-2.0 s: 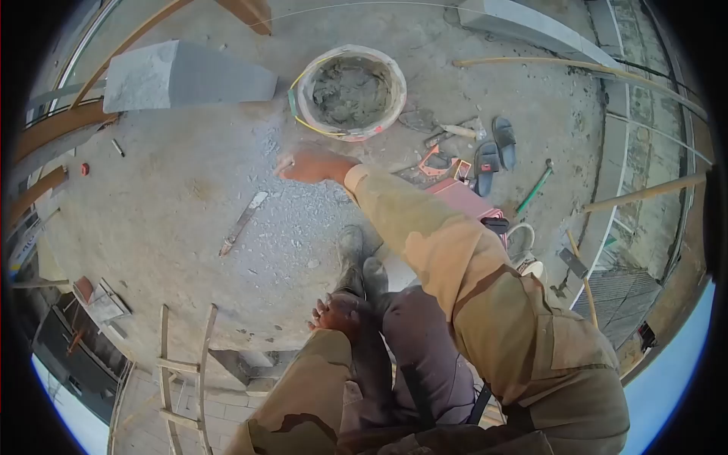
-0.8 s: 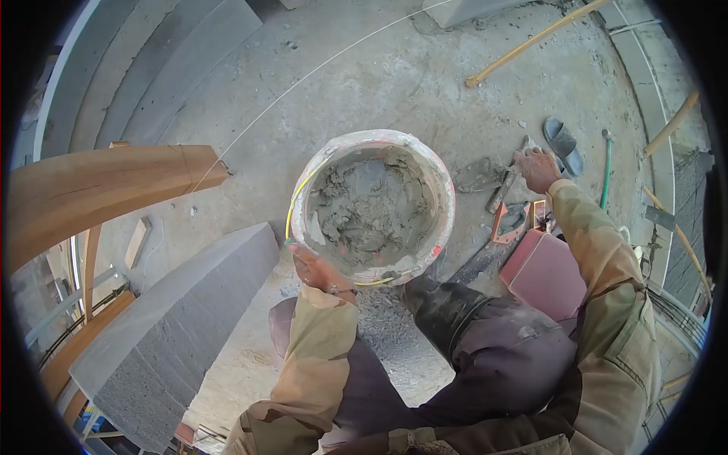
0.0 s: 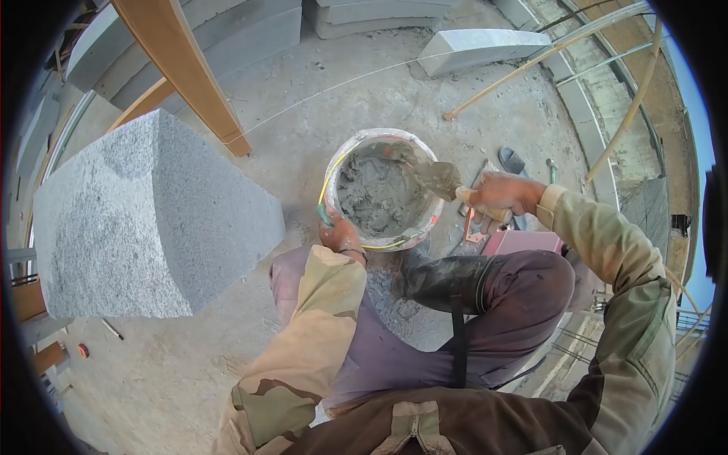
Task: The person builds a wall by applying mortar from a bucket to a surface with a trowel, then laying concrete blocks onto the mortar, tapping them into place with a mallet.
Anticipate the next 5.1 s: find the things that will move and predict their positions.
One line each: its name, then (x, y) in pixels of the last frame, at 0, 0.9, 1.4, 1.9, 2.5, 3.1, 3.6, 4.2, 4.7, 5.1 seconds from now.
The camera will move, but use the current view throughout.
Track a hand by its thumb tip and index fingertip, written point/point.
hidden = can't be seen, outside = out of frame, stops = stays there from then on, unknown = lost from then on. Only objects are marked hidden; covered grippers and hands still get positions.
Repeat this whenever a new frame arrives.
wooden-handled trowel: (455, 189) (406, 204) (389, 189) (399, 207) (396, 201) (424, 155) (403, 201) (378, 206) (430, 163) (389, 187)
left hand: (328, 202)/(331, 215) (329, 208)/(329, 208) (329, 208)/(328, 207) (329, 206)/(329, 205) (330, 208)/(329, 207) (328, 209)/(329, 209) (328, 207)/(329, 201) (327, 205)/(329, 202) (327, 206)/(329, 205) (331, 206)/(328, 199)
right hand: (468, 203)/(471, 210) (438, 236)/(440, 233) (403, 226)/(403, 222) (426, 238)/(429, 233) (420, 227)/(421, 223) (442, 171)/(444, 170) (432, 219)/(425, 209) (406, 227)/(405, 220) (453, 188)/(455, 187) (418, 216)/(417, 211)

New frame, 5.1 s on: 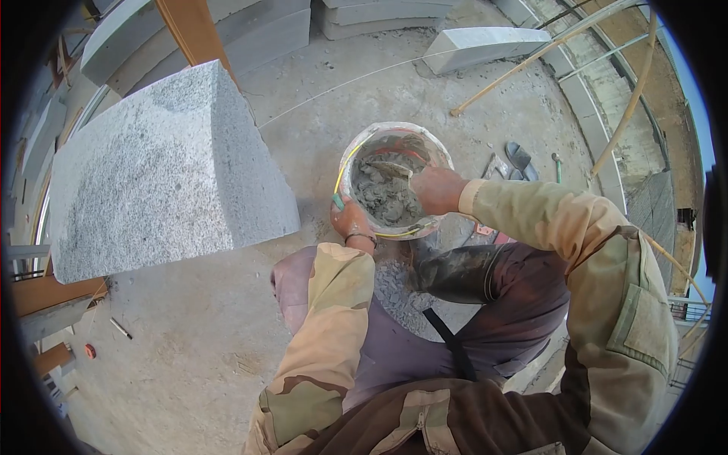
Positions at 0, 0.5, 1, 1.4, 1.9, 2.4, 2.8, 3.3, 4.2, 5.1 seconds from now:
wooden-handled trowel: (403, 173) (433, 174) (417, 181) (424, 180) (415, 170) (421, 181) (451, 155) (391, 161) (396, 203) (401, 169)
right hand: (432, 200)/(430, 196) (461, 201)/(469, 194) (431, 189)/(443, 185) (445, 191)/(452, 187) (426, 182)/(434, 186) (443, 211)/(443, 210) (486, 171)/(484, 165) (412, 187)/(411, 185) (399, 226)/(409, 226) (432, 184)/(433, 182)

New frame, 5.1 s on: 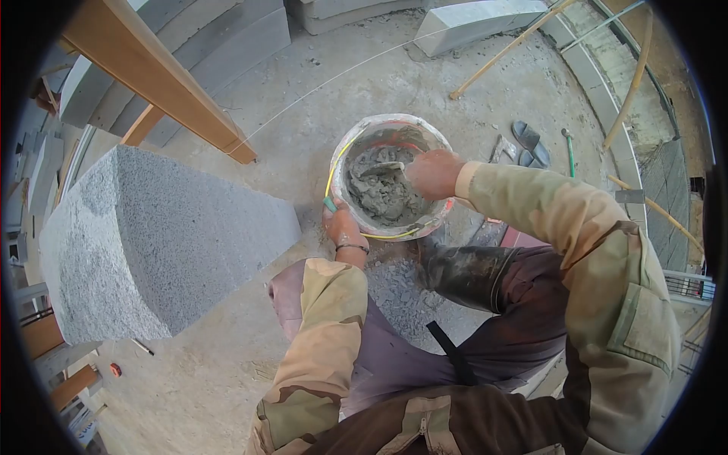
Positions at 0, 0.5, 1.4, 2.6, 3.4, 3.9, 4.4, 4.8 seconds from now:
wooden-handled trowel: (395, 167) (386, 176) (423, 182) (399, 174) (437, 173) (414, 176) (444, 168) (410, 153)
right hand: (430, 181)/(431, 178) (425, 182)/(422, 179) (455, 202)/(461, 197) (438, 184)/(434, 175) (444, 165)/(448, 186) (435, 189)/(436, 182) (461, 179)/(483, 181) (432, 179)/(432, 175)

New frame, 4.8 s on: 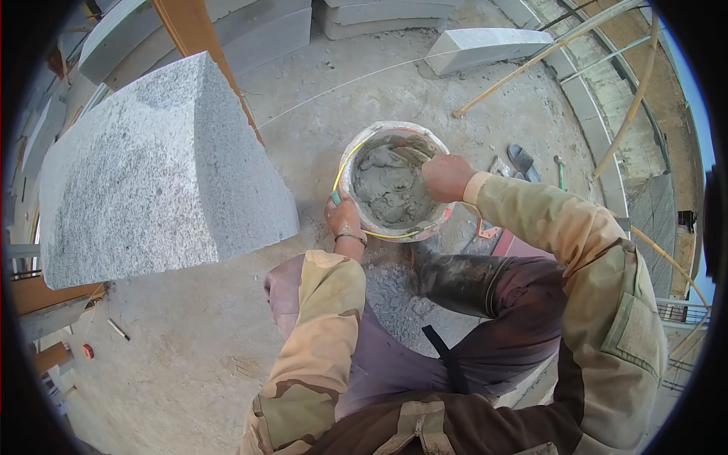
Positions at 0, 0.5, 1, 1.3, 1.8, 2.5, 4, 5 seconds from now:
wooden-handled trowel: (419, 159) (419, 181) (411, 183) (415, 191) (409, 172) (449, 176) (407, 187) (453, 167)
right hand: (437, 185)/(437, 182) (451, 213)/(449, 209) (427, 219)/(427, 216) (442, 219)/(443, 215) (443, 177)/(440, 173) (461, 173)/(466, 187) (432, 222)/(429, 216) (475, 183)/(489, 185)

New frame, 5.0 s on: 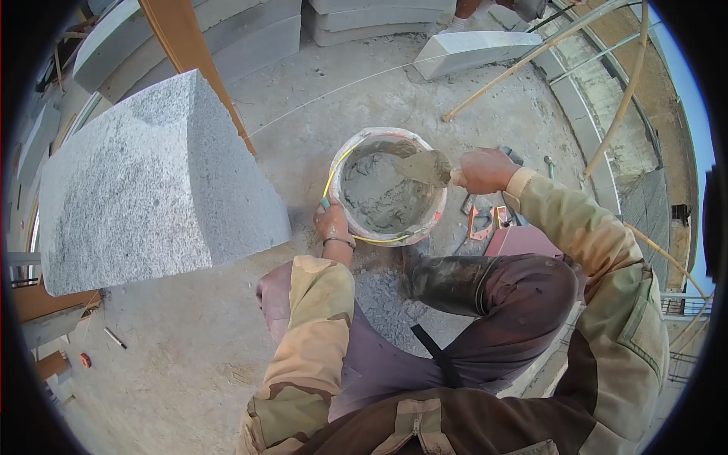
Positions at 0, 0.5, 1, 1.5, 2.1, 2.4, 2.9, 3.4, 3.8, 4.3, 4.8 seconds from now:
wooden-handled trowel: (441, 171) (398, 193) (403, 192) (434, 177) (422, 176) (410, 180) (396, 201) (407, 206) stops
cut grey concrete block: (166, 191) (166, 191) (166, 191) (166, 191) (166, 191) (166, 191) (166, 191) (166, 191) (151, 198) (127, 340) (167, 335)
left hand: (333, 197)/(334, 200) (332, 195)/(335, 198) (332, 194)/(333, 200) (331, 191)/(335, 197) (332, 192)/(334, 198) (332, 192)/(334, 198) (333, 191)/(332, 204) (195, 366)/(129, 309) (126, 271)/(105, 210) (157, 408)/(136, 386) (214, 411)/(194, 416)
right hand: (463, 186)/(477, 188) (421, 220)/(419, 211) (430, 202)/(432, 199) (456, 183)/(466, 182) (457, 200)/(456, 193) (439, 208)/(438, 205) (425, 218)/(426, 216) (354, 215)/(286, 21) (195, 278)/(93, 137) (107, 352)/(27, 265) (221, 250)/(203, 271)

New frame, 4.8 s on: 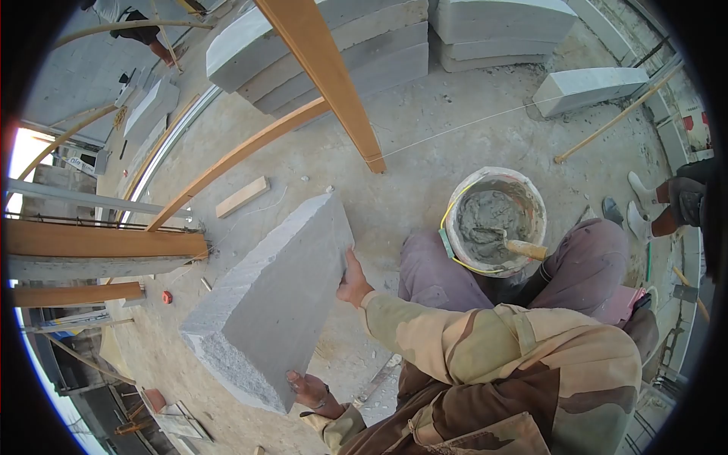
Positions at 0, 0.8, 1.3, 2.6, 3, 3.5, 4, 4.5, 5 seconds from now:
cut grey concrete block: (276, 301) (290, 282) (299, 300) (413, 197) (432, 178) (431, 174) (454, 165) (499, 137) (504, 137)
left hand: (295, 369)/(273, 369) (261, 351)/(231, 349) (245, 372)/(259, 370) (325, 230)/(339, 243) (342, 199)/(358, 215) (328, 207)/(326, 225) (361, 199)/(366, 204) (447, 164)/(437, 159) (436, 160)/(429, 164)
right hand: (345, 247)/(324, 259) (368, 253)/(359, 265) (334, 299)/(306, 278) (434, 192)/(416, 174) (460, 173)/(444, 150) (508, 140)/(513, 137) (525, 131)/(526, 136) (571, 120)/(569, 122) (573, 116)/(569, 117)

